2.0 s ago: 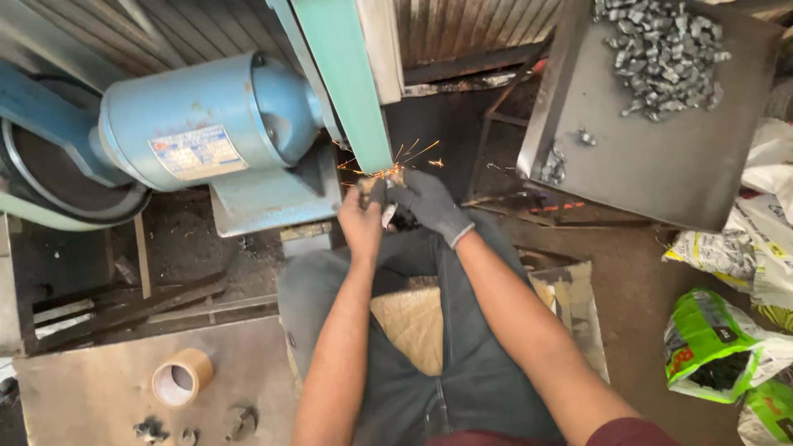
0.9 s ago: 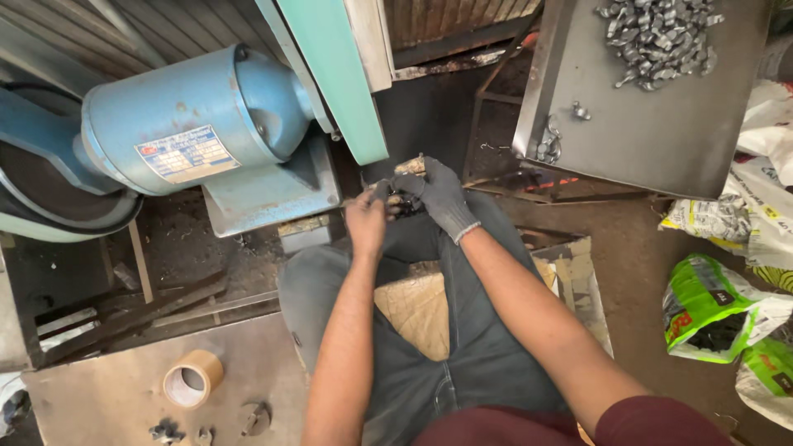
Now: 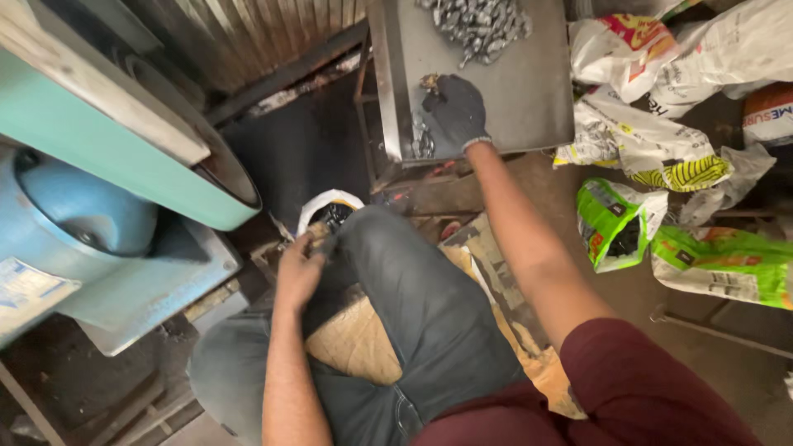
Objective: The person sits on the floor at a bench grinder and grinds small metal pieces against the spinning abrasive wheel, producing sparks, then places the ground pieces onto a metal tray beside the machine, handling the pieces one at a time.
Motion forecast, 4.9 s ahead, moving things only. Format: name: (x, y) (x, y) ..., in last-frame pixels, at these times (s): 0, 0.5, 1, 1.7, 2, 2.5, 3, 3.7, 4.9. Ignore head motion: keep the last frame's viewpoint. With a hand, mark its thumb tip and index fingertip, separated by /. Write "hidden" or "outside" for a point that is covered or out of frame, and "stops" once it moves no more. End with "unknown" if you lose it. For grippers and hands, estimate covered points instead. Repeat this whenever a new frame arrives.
small metal piece: (365, 182) (289, 266) (264, 228) (289, 238) (272, 209) (281, 250) (251, 223) (282, 231) hidden
left hand: (319, 253)/(315, 233) (279, 263)/(261, 235) (267, 241)/(267, 225) (281, 241)/(285, 243) (264, 238)/(270, 217) (276, 252)/(268, 234) (260, 235)/(250, 222) (274, 240)/(271, 223) (313, 212)/(293, 182)
right hand: (426, 95)/(425, 81) (306, 256)/(303, 250) (270, 233)/(274, 230) (296, 236)/(284, 219) (283, 198)/(276, 196) (292, 247)/(285, 233) (268, 221)/(272, 220) (291, 219)/(286, 205) unknown

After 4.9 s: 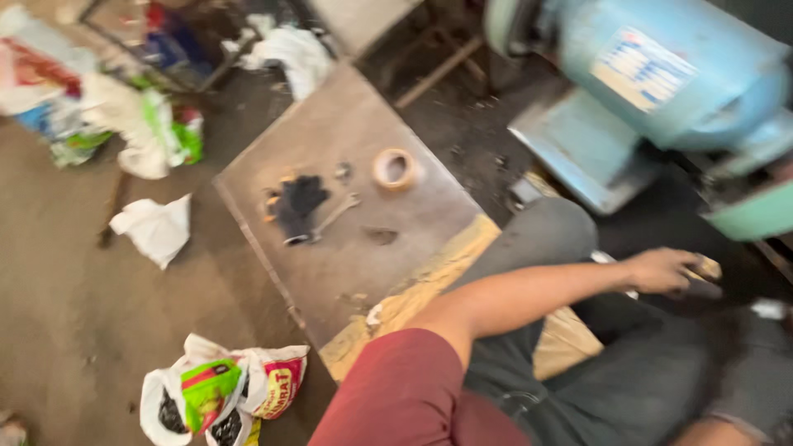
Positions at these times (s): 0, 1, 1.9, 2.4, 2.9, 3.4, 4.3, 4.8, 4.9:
small metal piece: hidden (676, 241) (690, 249) (663, 258) (677, 241) (670, 254) hidden hidden hidden
small metal piece: hidden hidden hidden hidden hidden hidden outside (657, 278) (663, 273)
left hand: (728, 296)/(757, 270) (636, 240)/(651, 237) (646, 233)/(666, 239) (628, 246)/(649, 237) (638, 239)/(647, 226) (640, 250)/(653, 244) (624, 298)/(642, 285) (663, 287)/(690, 268) (673, 270)/(698, 241)

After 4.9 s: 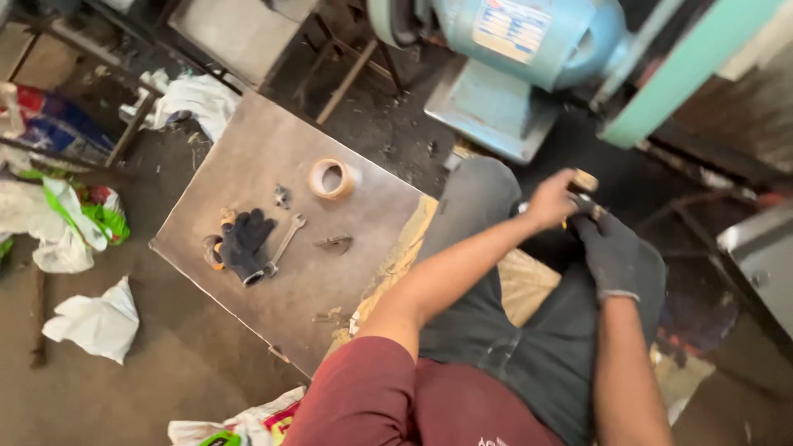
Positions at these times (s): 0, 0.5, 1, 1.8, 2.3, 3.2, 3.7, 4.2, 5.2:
small metal piece: (582, 201) (580, 173) (586, 184) (589, 184) (581, 164) (600, 171) hidden hidden hidden
small metal piece: hidden (770, 274) (770, 274) (770, 274) (770, 274) (770, 274) hidden hidden (597, 209)
left hand: (589, 195)/(600, 165) (560, 182)/(568, 175) (561, 191)/(569, 182) (561, 185)/(568, 178) (555, 176)/(558, 167) (567, 180)/(583, 173) (599, 197)/(605, 187) (634, 237)/(650, 225) (605, 202)/(615, 163)
right hand: (582, 215)/(583, 203) (576, 184)/(572, 189) (582, 195)/(591, 192) (601, 187)/(608, 174) (585, 181)/(581, 177) (623, 170)/(619, 164) (690, 204)/(702, 199) (754, 228)/(768, 228) (585, 217)/(592, 214)

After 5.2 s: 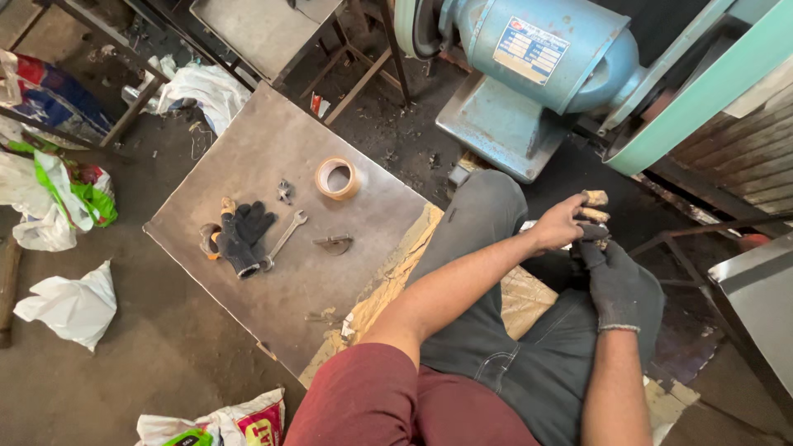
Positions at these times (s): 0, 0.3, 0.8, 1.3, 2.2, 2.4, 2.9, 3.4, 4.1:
small metal piece: (597, 235) (604, 216) (591, 196) (598, 222) (591, 220) (586, 206) (597, 193) (607, 199) hidden
left hand: (606, 229)/(618, 192) (589, 220)/(617, 190) (564, 202)/(576, 193) (564, 218)/(569, 221) (562, 218)/(573, 208) (555, 207)/(563, 199) (553, 205)/(565, 192) (565, 203)/(576, 201) (535, 265)/(551, 250)
right hand: (585, 242)/(591, 240) (603, 238)/(598, 226) (595, 201)/(580, 205) (595, 222)/(599, 207) (575, 230)/(569, 232) (585, 215)/(582, 220) (594, 206)/(598, 202) (624, 198)/(620, 194) outside

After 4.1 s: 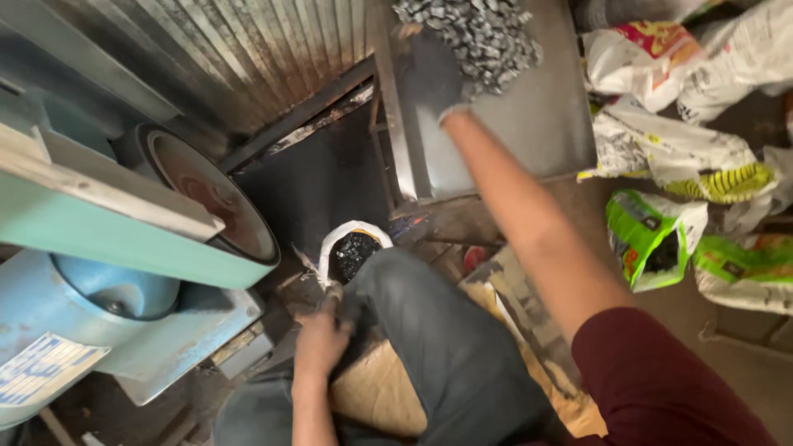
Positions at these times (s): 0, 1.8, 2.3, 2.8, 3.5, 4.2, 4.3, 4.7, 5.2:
handful of small metal pieces: (428, 31) (462, 155) stops
small metal piece: hidden hidden hidden (290, 304) (288, 258) (302, 267) (296, 250) (303, 263) (282, 262)
right hand: (406, 53)/(396, 42) (383, 250)/(378, 220) (377, 262)/(370, 237) (343, 303)/(332, 286) (287, 274)/(285, 267) (309, 265)/(304, 263) (302, 246)/(296, 246) (315, 276)/(303, 255) (292, 275)/(284, 264)

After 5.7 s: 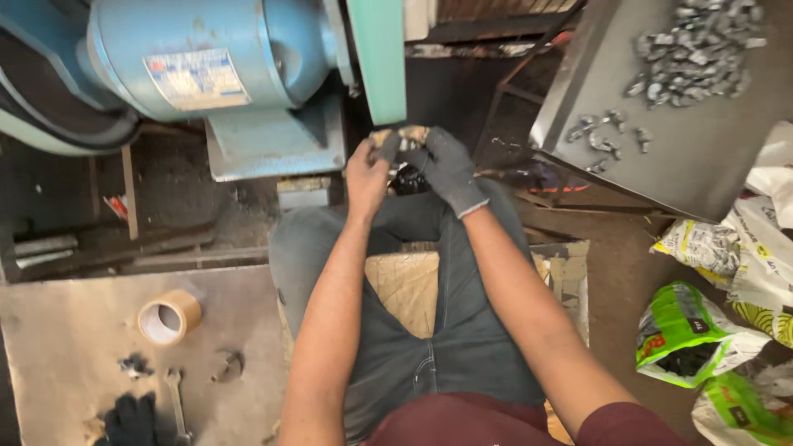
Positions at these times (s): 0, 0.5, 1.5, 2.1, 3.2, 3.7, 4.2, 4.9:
small metal piece: hidden hidden hidden (429, 185) (399, 140) (404, 152) (402, 156) (407, 130)
left hand: (383, 159)/(383, 150) (378, 160)/(398, 141) (455, 178)/(459, 156) (444, 184)/(430, 152) (380, 167)/(385, 151) (388, 175)/(390, 155) (391, 171)/(390, 159) (382, 155)/(398, 139)
right hand: (407, 149)/(407, 133) (418, 113)/(414, 114) (520, 117)/(523, 95) (433, 227)/(436, 191) (396, 148)/(395, 152) (407, 166)/(406, 162) (405, 172)/(411, 156) (419, 118)/(413, 117)

